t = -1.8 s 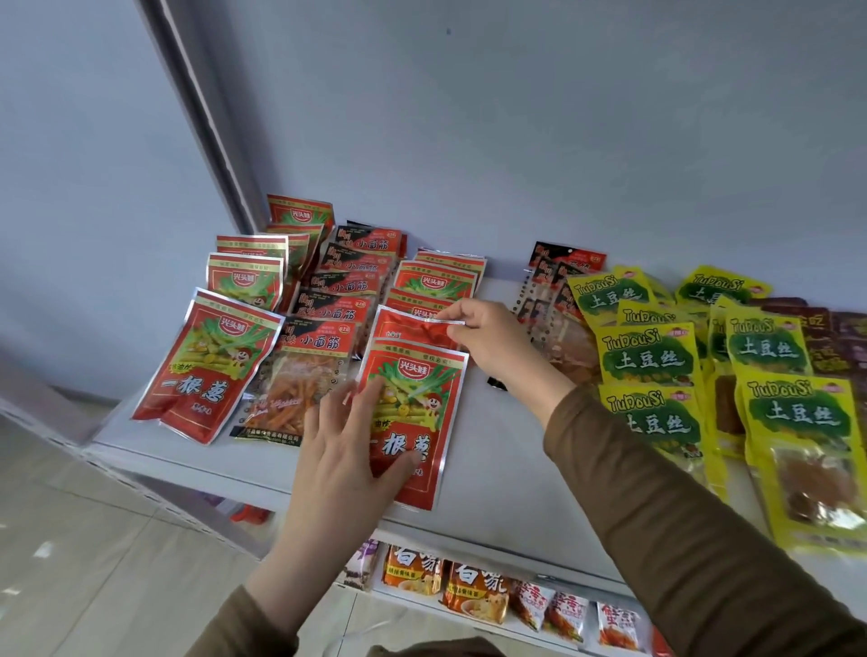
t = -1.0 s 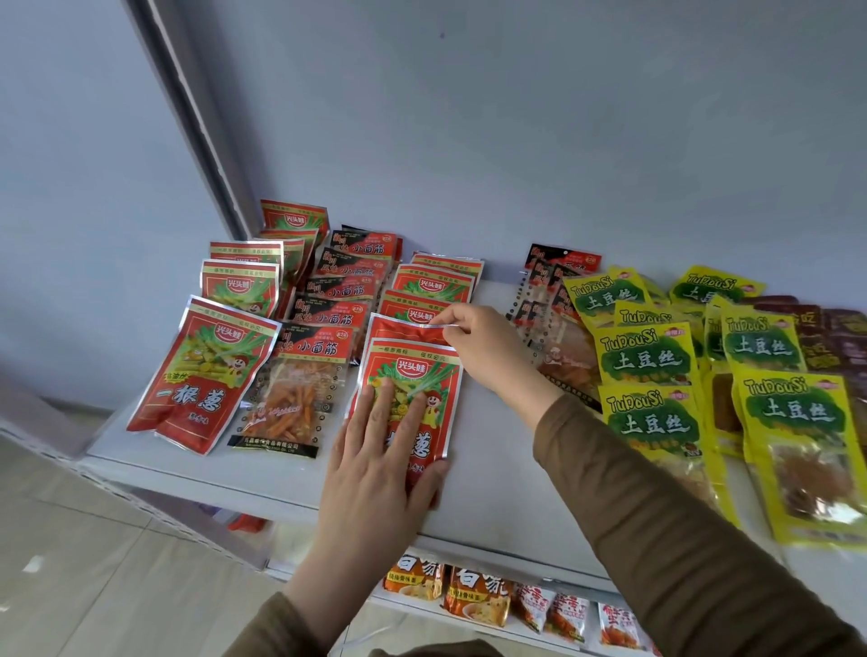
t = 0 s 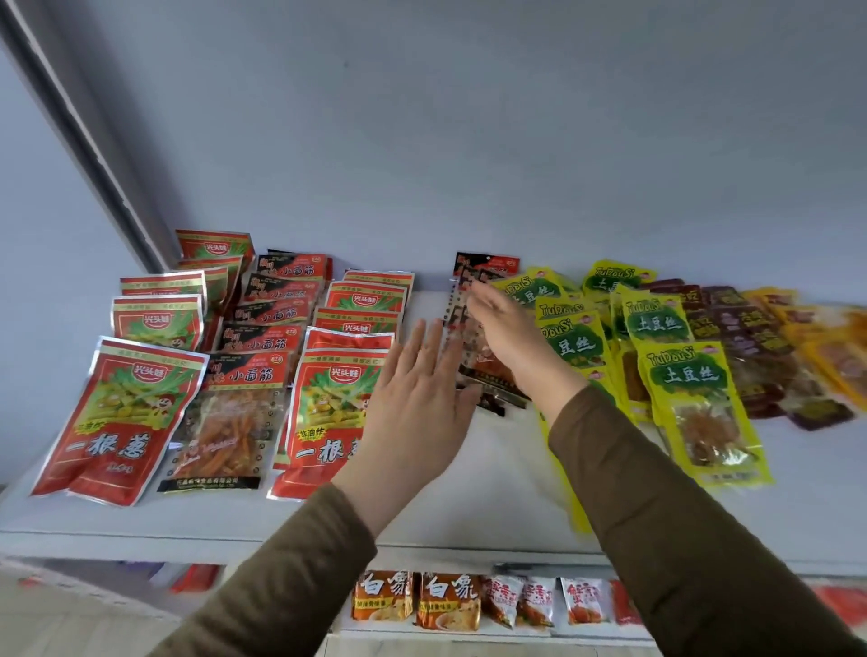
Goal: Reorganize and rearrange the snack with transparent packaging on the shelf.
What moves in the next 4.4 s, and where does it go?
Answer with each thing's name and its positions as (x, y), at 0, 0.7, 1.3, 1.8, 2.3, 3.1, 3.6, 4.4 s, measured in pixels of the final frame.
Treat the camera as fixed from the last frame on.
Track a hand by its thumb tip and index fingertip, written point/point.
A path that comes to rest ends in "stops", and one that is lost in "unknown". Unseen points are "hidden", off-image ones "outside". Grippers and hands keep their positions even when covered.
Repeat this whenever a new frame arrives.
bunch of transparent snack packets with red and black tops: (484, 325) (499, 317) (485, 338) (472, 339) (474, 355) (464, 357) (469, 361) (471, 374)
left hand: (475, 376)/(458, 325) (522, 366)/(496, 329) (511, 393)/(463, 341) (500, 385)/(444, 342) (514, 399)/(474, 358) (508, 398)/(470, 351) (495, 397)/(456, 347) (498, 403)/(448, 349)
right hand: (467, 296)/(468, 281) (521, 300)/(512, 282) (502, 301)/(495, 287) (483, 289)/(477, 290) (482, 292)/(474, 295) (479, 299)/(468, 291) (498, 333)/(484, 301) (447, 321)/(452, 287)

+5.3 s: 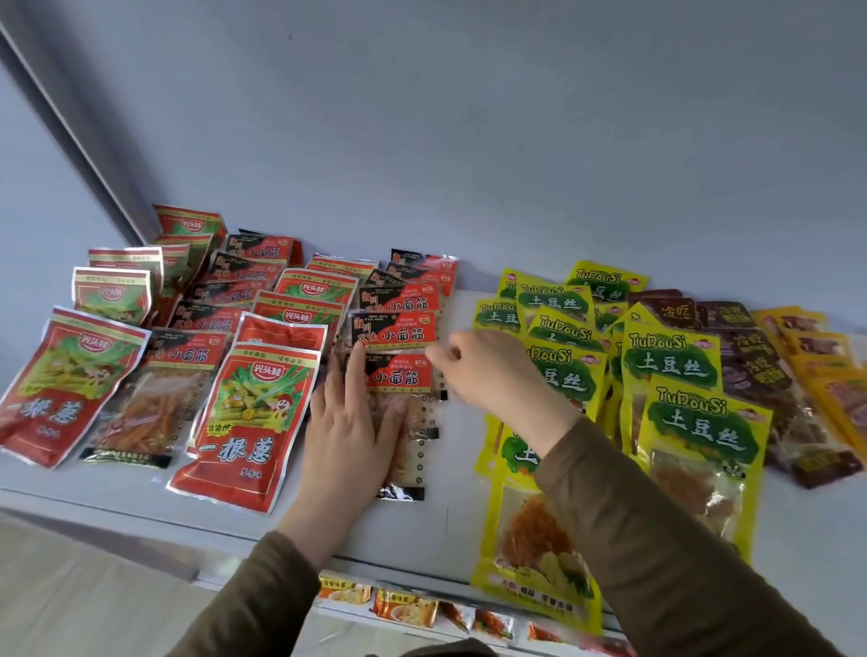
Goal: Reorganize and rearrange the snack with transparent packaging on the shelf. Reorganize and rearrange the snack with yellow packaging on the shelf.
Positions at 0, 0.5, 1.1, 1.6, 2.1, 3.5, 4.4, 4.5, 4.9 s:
bunch of transparent snack packets with red and black tops: (400, 371) (402, 373) (399, 378) (394, 363) (373, 350) (473, 355) stops
bunch of yellow TuDouSi snack packets: (545, 433) (545, 433) (545, 433) (545, 433) (545, 433) (573, 405) (527, 397) (527, 398) (519, 399)
bunch of yellow TuDouSi snack packets: (677, 396) (677, 396) (677, 396) (677, 396) (677, 396) (677, 396) (677, 396) (677, 396) (693, 409)
left hand: (401, 394)/(354, 341) (418, 400)/(353, 327) (413, 396)/(350, 326) (447, 449)/(432, 377) (438, 425)/(422, 349) (534, 362)/(476, 317) (498, 327)/(473, 319) (499, 330)/(467, 315) (498, 331)/(462, 308)
right hand: (428, 341)/(456, 369) (426, 341)/(443, 325) (428, 349)/(433, 342) (425, 269)/(426, 282) (448, 266)/(454, 255) (573, 314)/(592, 298) (519, 312)/(511, 313) (526, 310)/(520, 308) (594, 301)/(586, 290)

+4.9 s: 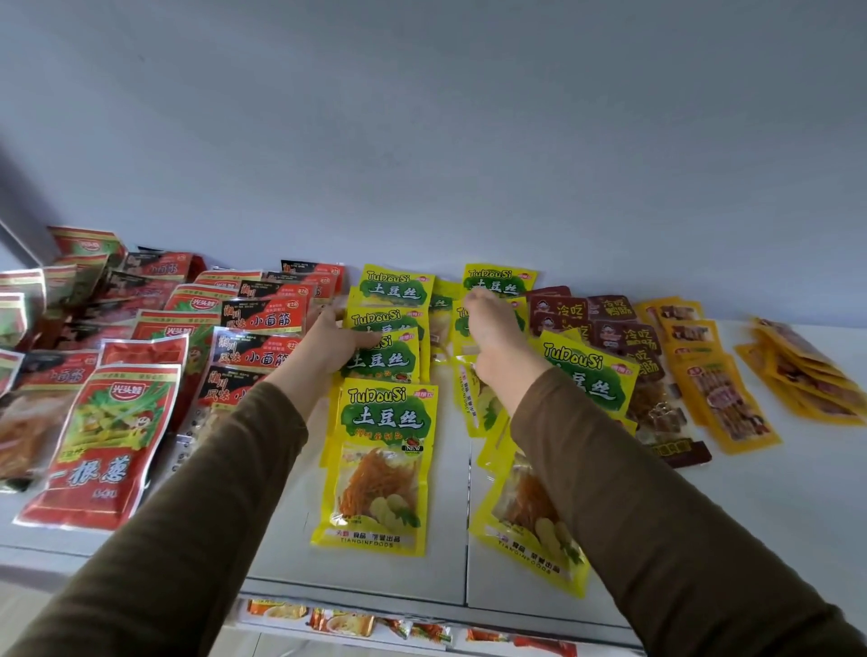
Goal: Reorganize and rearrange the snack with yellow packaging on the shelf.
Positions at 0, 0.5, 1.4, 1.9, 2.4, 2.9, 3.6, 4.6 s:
bunch of yellow TuDouSi snack packets: (383, 400) (386, 399) (382, 400) (379, 398) (369, 372) (364, 373) (341, 383) (355, 400)
left hand: (384, 335)/(358, 314) (390, 335)/(364, 306) (380, 290)/(351, 295) (439, 526)/(418, 432) (415, 457)/(391, 381) (411, 465)/(391, 396) (444, 452)/(420, 372) (589, 492)/(574, 416)
right hand: (471, 301)/(471, 290) (427, 302)/(431, 311) (408, 290)/(423, 285) (416, 284)/(416, 282) (403, 292)/(409, 292) (413, 306)/(417, 296) (468, 304)/(458, 285) (542, 378)/(554, 337)

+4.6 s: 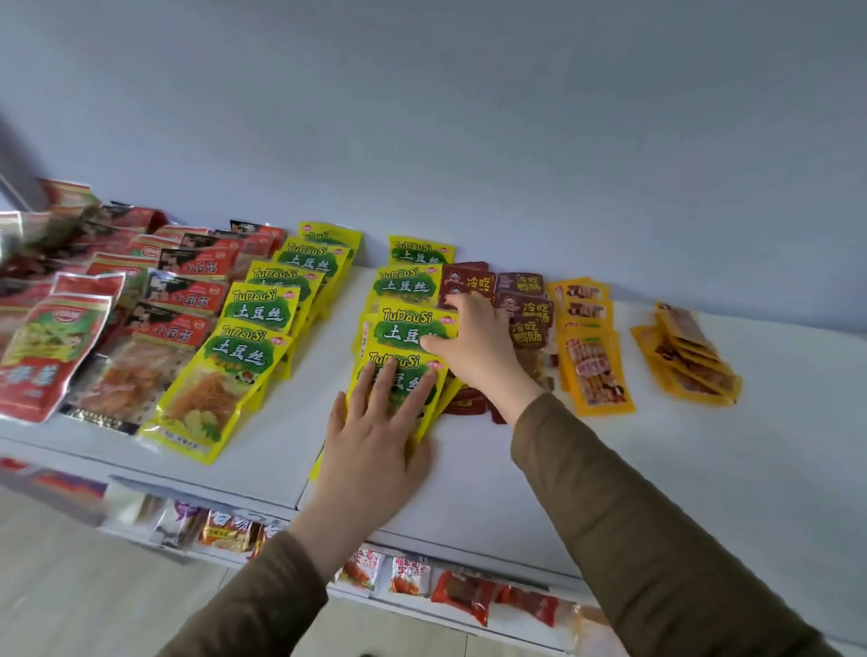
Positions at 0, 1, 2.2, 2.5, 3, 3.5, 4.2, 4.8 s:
bunch of yellow TuDouSi snack packets: (401, 352) (358, 345) (360, 344) (365, 339) (362, 340) (351, 340) (334, 338) (325, 348)
left hand: (428, 431)/(428, 365) (391, 408)/(365, 333) (399, 417)/(374, 342) (423, 398)/(400, 323) (420, 370)/(403, 313) (391, 397)/(381, 336) (366, 391)/(348, 326) (360, 448)/(344, 376)
right hand: (421, 335)/(447, 302) (444, 294)/(439, 273) (382, 266)/(378, 254) (437, 274)/(436, 272) (432, 259)/(430, 265) (401, 276)/(412, 277) (405, 266)/(415, 249) (394, 291)/(388, 285)

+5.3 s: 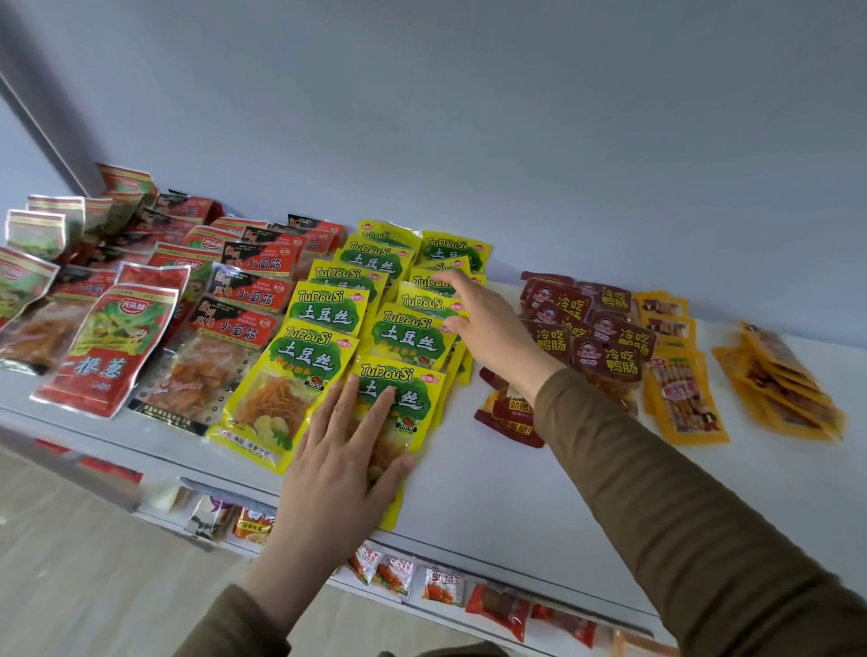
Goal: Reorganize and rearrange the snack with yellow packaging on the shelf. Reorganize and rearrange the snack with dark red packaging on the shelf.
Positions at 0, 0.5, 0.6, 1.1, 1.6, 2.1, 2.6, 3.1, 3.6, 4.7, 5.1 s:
bunch of dark red snack packets: (534, 359) (534, 359) (534, 359) (534, 359) (534, 359) (534, 359) (534, 359) (534, 359) (548, 359) (539, 361) (515, 369)
left hand: (412, 450)/(389, 384) (442, 460)/(419, 389) (445, 458)/(423, 388) (450, 450)/(414, 370) (455, 439)/(414, 360) (454, 440)/(413, 363) (446, 437)/(405, 358) (437, 456)/(415, 381) (551, 357)/(560, 312) (561, 386)/(539, 343) (546, 434)/(526, 375)
right hand: (449, 319)/(435, 278) (449, 320)/(449, 276) (456, 322)/(443, 278) (467, 308)/(481, 288) (501, 282)/(500, 266) (485, 275)/(480, 266) (478, 262)/(477, 256) (433, 340)/(430, 309) (577, 354)/(585, 309) (553, 318)/(554, 286) (520, 327)/(525, 305)

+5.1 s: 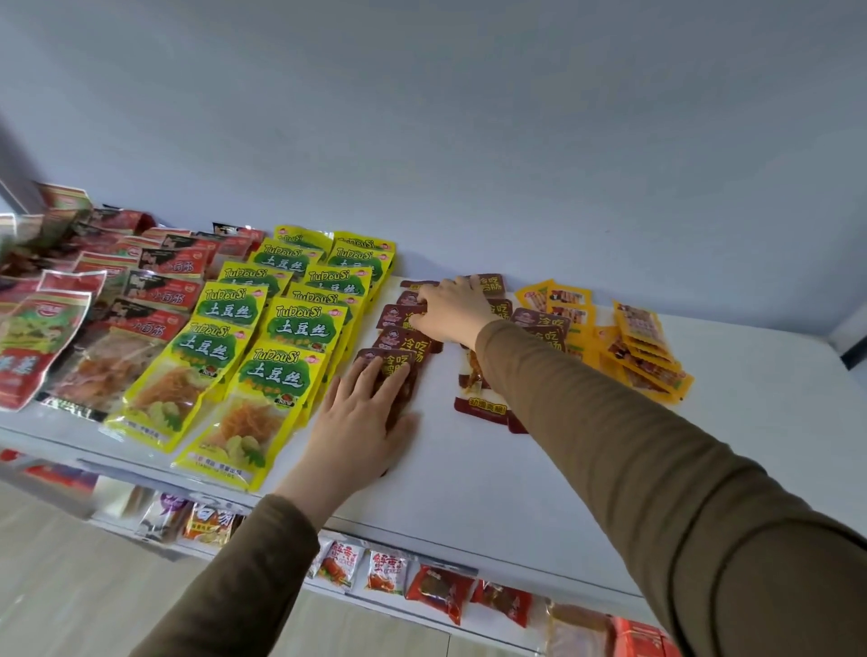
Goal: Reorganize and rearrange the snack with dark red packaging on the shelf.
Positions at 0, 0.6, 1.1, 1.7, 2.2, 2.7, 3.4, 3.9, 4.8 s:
bunch of dark red snack packets: (400, 352) (399, 352) (396, 351) (391, 334) (386, 342) (375, 351) (375, 372) (369, 390) (387, 354)
left hand: (416, 407)/(405, 356) (412, 400)/(403, 354) (411, 401)/(404, 352) (418, 375)/(409, 332) (397, 420)/(404, 370) (389, 428)/(354, 345) (327, 397)/(341, 345) (371, 457)/(363, 408) (418, 374)/(424, 338)
right hand: (413, 316)/(425, 297) (428, 289)/(428, 270) (409, 299)/(438, 259) (423, 271)/(426, 269) (417, 300)/(445, 260) (415, 306)/(416, 284) (417, 338)/(403, 333) (423, 374)/(389, 344) (427, 291)/(441, 266)

